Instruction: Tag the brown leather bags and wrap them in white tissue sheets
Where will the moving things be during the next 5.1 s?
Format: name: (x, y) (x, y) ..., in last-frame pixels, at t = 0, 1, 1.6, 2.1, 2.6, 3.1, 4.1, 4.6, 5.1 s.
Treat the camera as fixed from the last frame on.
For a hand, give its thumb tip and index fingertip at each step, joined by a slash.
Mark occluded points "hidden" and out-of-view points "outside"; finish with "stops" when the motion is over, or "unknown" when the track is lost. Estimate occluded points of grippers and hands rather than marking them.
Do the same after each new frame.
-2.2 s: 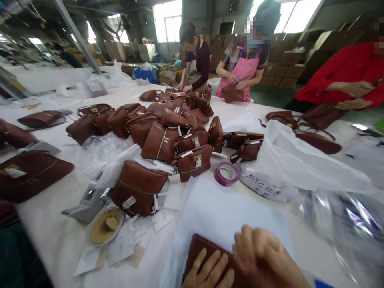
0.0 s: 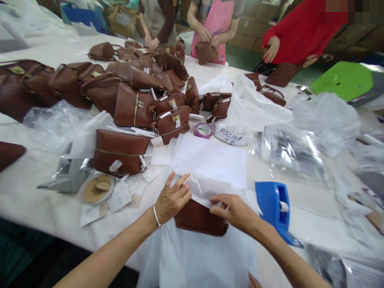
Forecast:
brown leather bag: (202, 214) (203, 206) (202, 213) (198, 209) (202, 215) (208, 215) (204, 216) (203, 221) (199, 223)
white tissue sheet: (207, 190) (202, 172) (206, 180) (209, 196) (200, 206) (208, 215) (200, 247) (198, 253) (194, 254)
left hand: (190, 192)/(190, 194) (212, 202)/(213, 180) (206, 204)/(206, 190) (187, 176)/(195, 174) (159, 185)/(161, 187) (208, 211)/(215, 192) (202, 231)/(201, 228) (187, 268)/(188, 254) (187, 225)/(186, 224)
right hand: (213, 205)/(210, 203) (213, 164)/(214, 170) (211, 195)/(205, 198) (203, 214)/(199, 213) (207, 203)/(203, 194) (216, 208)/(212, 202) outside outside outside

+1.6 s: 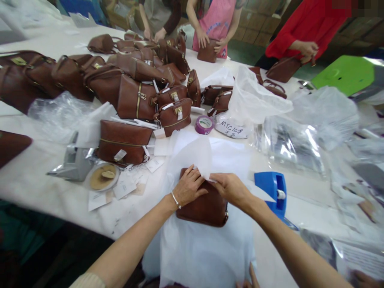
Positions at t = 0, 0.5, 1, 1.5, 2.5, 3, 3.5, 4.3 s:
white tissue sheet: (207, 168) (210, 183) (201, 192) (208, 200) (201, 229) (200, 233) (196, 233) (197, 220)
left hand: (206, 190)/(206, 178) (189, 163)/(197, 162) (162, 173)/(164, 175) (209, 197)/(216, 181) (203, 215)/(202, 212) (189, 244)/(190, 233) (190, 206)/(188, 206) (182, 209)/(180, 207)
right hand: (212, 181)/(206, 184) (204, 199)/(200, 199) (207, 189)/(203, 182) (217, 193)/(212, 189) outside/(196, 278) (210, 278)/(203, 274) (214, 264)/(214, 266) (227, 239)/(228, 237)

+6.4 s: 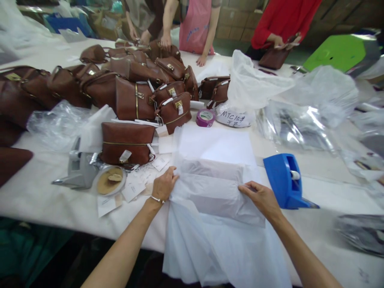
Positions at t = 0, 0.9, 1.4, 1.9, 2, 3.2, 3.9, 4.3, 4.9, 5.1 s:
brown leather bag: (212, 189) (226, 189) (216, 189) (214, 186) (214, 187) (217, 188) (218, 189) (216, 192) stops
white tissue sheet: (212, 190) (223, 192) (215, 189) (214, 187) (214, 188) (219, 190) (218, 191) stops
left hand: (174, 175)/(174, 170) (229, 206)/(233, 189) (214, 192)/(220, 181) (215, 196)/(216, 177) (215, 196)/(216, 177) (213, 194)/(212, 176) stops
right hand: (240, 187)/(242, 191) (262, 190)/(264, 193) (216, 197)/(221, 179) (221, 197)/(228, 177) (232, 191)/(239, 174) (257, 231)/(253, 230) (263, 216)/(259, 207) (227, 231)/(222, 209) (313, 199)/(308, 190) (321, 190)/(311, 190)

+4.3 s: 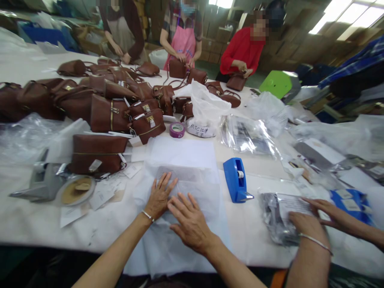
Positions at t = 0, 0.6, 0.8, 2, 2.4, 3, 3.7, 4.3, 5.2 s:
piece of clear tape: hidden hidden hidden hidden (188, 183) (186, 173) (184, 181) hidden hidden
left hand: (176, 194)/(177, 180) (177, 195)/(178, 180) (177, 194)/(178, 179) (179, 196)/(178, 180) (180, 198)/(178, 180) (180, 200)/(179, 180) (180, 200)/(179, 180) (181, 200)/(170, 175) (180, 199)/(176, 185)
right hand: (179, 222)/(175, 203) (244, 191)/(245, 185) (252, 184)/(251, 185) unknown

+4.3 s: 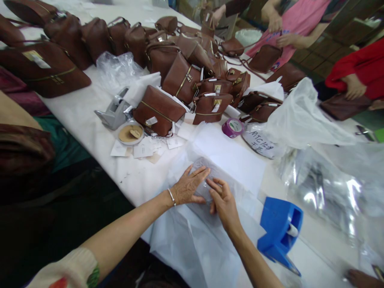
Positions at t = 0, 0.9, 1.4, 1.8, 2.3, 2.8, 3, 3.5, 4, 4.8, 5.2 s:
brown leather bag: (209, 190) (211, 190) (214, 189) (215, 189) (214, 189) (210, 190) (212, 192) (210, 191) (212, 192) (218, 197) (217, 195)
white tissue sheet: (209, 192) (211, 192) (215, 194) (216, 192) (215, 191) (212, 193) (213, 195) (211, 195) (214, 196) (218, 200) (217, 197)
piece of clear tape: hidden hidden hidden hidden hidden hidden hidden (300, 249) (295, 283) (229, 205) (223, 191)
left hand: (206, 203)/(210, 171) (206, 201)/(208, 184) (206, 203)/(207, 185) (207, 203)/(208, 185) (206, 203)/(207, 185) (205, 194)/(207, 183) (205, 195)/(207, 183) (205, 193)/(208, 182) (208, 194)/(209, 183) (215, 200)/(214, 187) (215, 201)/(213, 187)
right hand: (211, 188)/(213, 182) (214, 188)/(214, 178) (231, 175)/(215, 171) (233, 168)/(218, 172) (223, 170)/(229, 147) (316, 228)/(309, 233) (307, 252)/(299, 254) (302, 251)/(294, 249) (293, 278)/(291, 280) (235, 212)/(233, 213) (229, 200)/(230, 201)

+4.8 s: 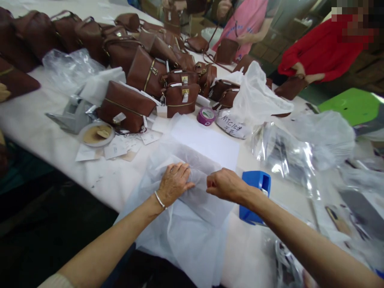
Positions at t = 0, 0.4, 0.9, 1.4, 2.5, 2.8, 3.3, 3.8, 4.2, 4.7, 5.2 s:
brown leather bag: (196, 180) (195, 178) (193, 177) (194, 175) (181, 175) (176, 175) (187, 176) stops
white tissue sheet: (196, 182) (196, 180) (194, 179) (195, 177) (181, 176) (176, 178) (187, 177) (188, 175) (186, 175) (189, 176) (190, 176)
piece of clear tape: (206, 184) (201, 174) (197, 166) (196, 163) hidden hidden hidden hidden hidden hidden hidden
left hand: (194, 183)/(191, 172) (194, 184)/(191, 172) (194, 184)/(190, 172) (195, 184)/(190, 171) (163, 186)/(163, 164) (152, 202)/(157, 201) (153, 203)/(159, 200) (173, 180)/(177, 159) (170, 168)/(174, 155) (169, 178)/(176, 163) (175, 178)/(184, 163)
right hand: (211, 188)/(210, 190) (207, 181)/(209, 182) (202, 182)/(204, 171) (214, 165)/(212, 148) (177, 182)/(181, 163) (166, 180)/(163, 167) (165, 181)/(164, 166) (195, 184)/(205, 171) (195, 185)/(206, 172) (201, 213)/(204, 209) (187, 199)/(182, 197)

